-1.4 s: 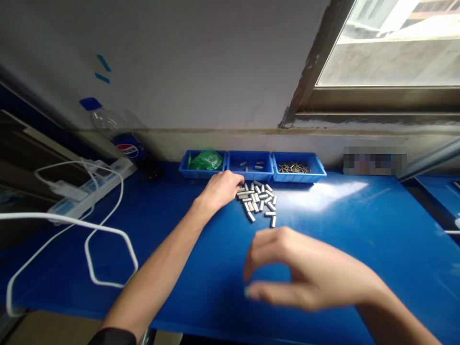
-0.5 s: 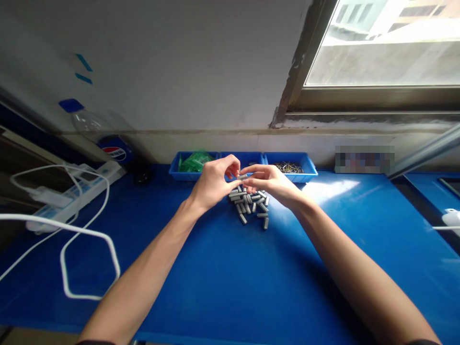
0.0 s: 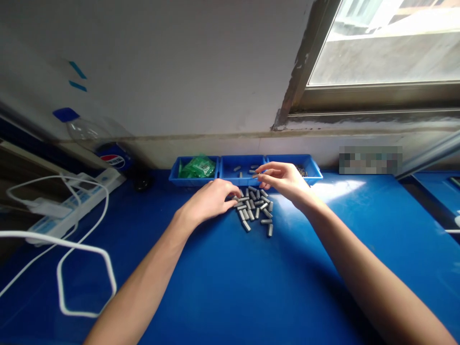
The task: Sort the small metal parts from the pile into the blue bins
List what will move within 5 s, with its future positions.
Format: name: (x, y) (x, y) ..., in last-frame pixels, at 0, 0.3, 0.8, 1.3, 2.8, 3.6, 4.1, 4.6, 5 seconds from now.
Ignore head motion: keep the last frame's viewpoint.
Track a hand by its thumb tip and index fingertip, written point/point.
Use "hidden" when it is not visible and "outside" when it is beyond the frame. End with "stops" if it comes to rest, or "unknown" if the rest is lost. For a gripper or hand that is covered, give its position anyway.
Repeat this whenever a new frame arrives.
small metal cylinder: hidden hidden (235, 197) (251, 187) hidden hidden hidden hidden hidden
small metal cylinder: hidden hidden hidden hidden hidden hidden (241, 208) (241, 199) (241, 192)
left hand: (236, 201)/(242, 200) (233, 201)/(239, 203) (231, 199)/(238, 197) (252, 191)/(248, 184) (248, 191)/(248, 182) (254, 190)/(249, 187) (246, 218)/(238, 209) (227, 211)/(234, 205) (240, 199)/(245, 186)
right hand: (255, 179)/(255, 175) (256, 177)/(255, 174) (261, 184)/(260, 183) (256, 191)/(252, 185) (259, 185)/(257, 181) (257, 184)/(257, 182) (263, 176)/(264, 173) (260, 180)/(260, 180) (256, 190)/(255, 187)

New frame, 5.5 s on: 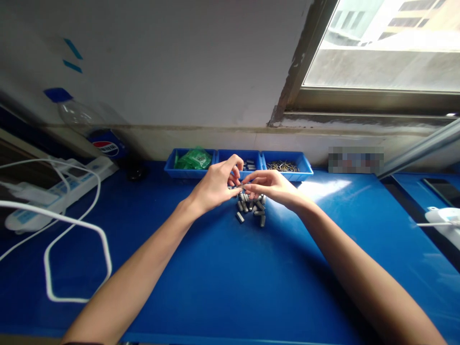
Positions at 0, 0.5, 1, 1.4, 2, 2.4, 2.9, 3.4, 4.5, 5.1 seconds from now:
small metal cylinder: (240, 218) (240, 219) (235, 193) (244, 180) hidden hidden hidden hidden hidden hidden
left hand: (246, 189)/(242, 173) (236, 218)/(240, 220) (241, 191)/(239, 191) (243, 182)/(243, 180) (226, 190)/(230, 190) (239, 181)/(243, 178) (251, 184)/(241, 180) (230, 188)/(242, 189) (250, 178)/(243, 176) (232, 193)/(238, 191)
right hand: (244, 188)/(242, 186) (255, 168)/(256, 166) (253, 175)/(252, 175) (250, 180)/(248, 179) (256, 168)/(256, 167) (251, 180)/(250, 176) (250, 178)/(247, 177) (256, 167)/(256, 165) (250, 182)/(246, 174) (254, 171)/(253, 167)

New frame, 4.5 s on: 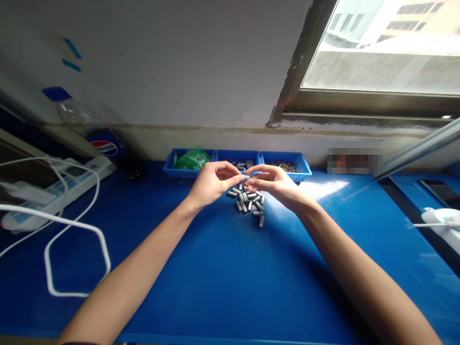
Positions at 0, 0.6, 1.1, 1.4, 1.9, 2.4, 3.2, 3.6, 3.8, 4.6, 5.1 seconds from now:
small metal cylinder: (232, 194) (234, 194) (233, 192) (243, 179) (242, 178) hidden hidden hidden hidden hidden hidden
left hand: (249, 179)/(242, 177) (231, 194)/(238, 191) (232, 194)/(235, 193) (243, 180)/(240, 177) (247, 174)/(240, 177) (237, 191)/(245, 189) (245, 180)/(244, 176) (251, 177)/(239, 179) (254, 181)/(241, 181) (232, 191)/(237, 193) (241, 180)/(248, 175)
right hand: (249, 182)/(245, 175) (253, 171)/(252, 167) (253, 172)/(251, 169) (252, 176)/(250, 172) (247, 180)/(244, 176) (257, 167)/(256, 163) (254, 172)/(253, 171) (250, 180)/(247, 173) (250, 179)/(246, 176) (257, 166)/(256, 165) (255, 173)/(254, 171)

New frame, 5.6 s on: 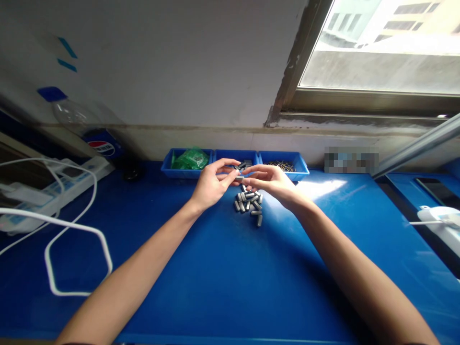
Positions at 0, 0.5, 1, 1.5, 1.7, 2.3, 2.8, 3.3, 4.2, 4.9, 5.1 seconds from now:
left hand: (241, 172)/(239, 164) (242, 171)/(240, 170) (239, 196)/(255, 192) (235, 189)/(239, 192) (240, 184)/(242, 183) (247, 177)/(239, 172) (244, 183)/(244, 180) (236, 194)/(252, 188) (240, 182)/(246, 170) (254, 199)/(260, 191) (244, 195)/(252, 189)
right hand: (244, 182)/(241, 176) (242, 181)/(243, 179) (254, 168)/(252, 167) (253, 171)/(251, 170) (252, 172)/(251, 171) (245, 181)/(243, 174) (249, 174)/(249, 170) (258, 167)/(256, 164) (249, 181)/(245, 177) (254, 169)/(252, 166) (255, 168)/(253, 166)

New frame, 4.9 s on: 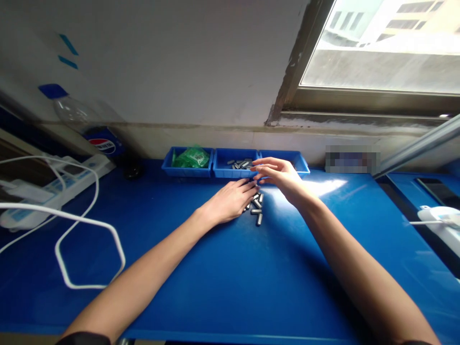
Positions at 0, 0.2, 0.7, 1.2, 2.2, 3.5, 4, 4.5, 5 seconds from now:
small metal cylinder: hidden hidden (239, 186) (247, 175) hidden hidden hidden hidden hidden
small metal cylinder: hidden hidden hidden hidden (238, 191) (245, 179) hidden hidden hidden
small metal cylinder: hidden hidden hidden hidden hidden hidden hidden (236, 196) (245, 176)
left hand: (255, 198)/(262, 190) (245, 194)/(254, 188) (235, 187)/(239, 189) (248, 171)/(241, 170) (234, 189)/(241, 191) (252, 183)/(241, 172) (242, 197)/(252, 199) (232, 192)/(239, 195) (246, 177)/(241, 168)
right hand: (256, 168)/(253, 165) (257, 166)/(255, 165) (256, 167)/(254, 168) (253, 178)/(249, 172) (257, 165)/(255, 164) (249, 181)/(245, 176) (256, 168)/(253, 164) (256, 168)/(254, 166) (253, 179)/(250, 172)

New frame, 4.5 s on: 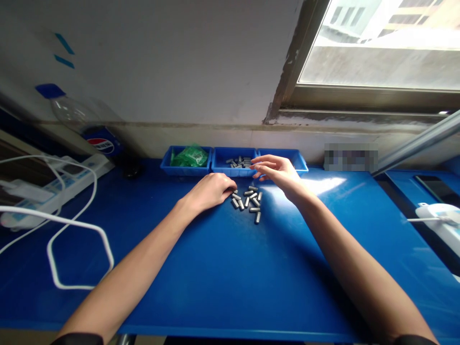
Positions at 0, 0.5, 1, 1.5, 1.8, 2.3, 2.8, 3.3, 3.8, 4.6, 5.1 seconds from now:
small metal cylinder: (234, 195) (243, 175) (243, 170) hidden hidden hidden hidden hidden hidden hidden hidden
small metal cylinder: (234, 203) (234, 203) (234, 203) (234, 203) (234, 203) (234, 203) (236, 203) (235, 184) (238, 174) hidden hidden
small metal cylinder: hidden (235, 197) (235, 197) (236, 195) (236, 188) (239, 179) hidden hidden hidden hidden hidden
small metal cylinder: (241, 204) (241, 204) (241, 204) (241, 204) (241, 204) (241, 204) (241, 204) (241, 204) (241, 204) (247, 201) (234, 194)
left hand: (230, 190)/(237, 193) (244, 175)/(239, 167) (243, 181)/(243, 179) (230, 197)/(238, 200) (237, 189)/(240, 186) (243, 174)/(239, 174) (239, 208)/(242, 201) (236, 186)/(242, 185) (242, 168)/(236, 170) (248, 206)/(251, 199) (230, 197)/(244, 194)
right hand: (253, 166)/(252, 164) (250, 178)/(248, 170) (248, 171)/(248, 169) (254, 165)/(255, 161) (255, 165)/(254, 162) (242, 183)/(241, 177) (252, 165)/(254, 163) (250, 170)/(250, 169) (245, 179)/(244, 175) (255, 165)/(257, 163) (253, 167)/(253, 166)

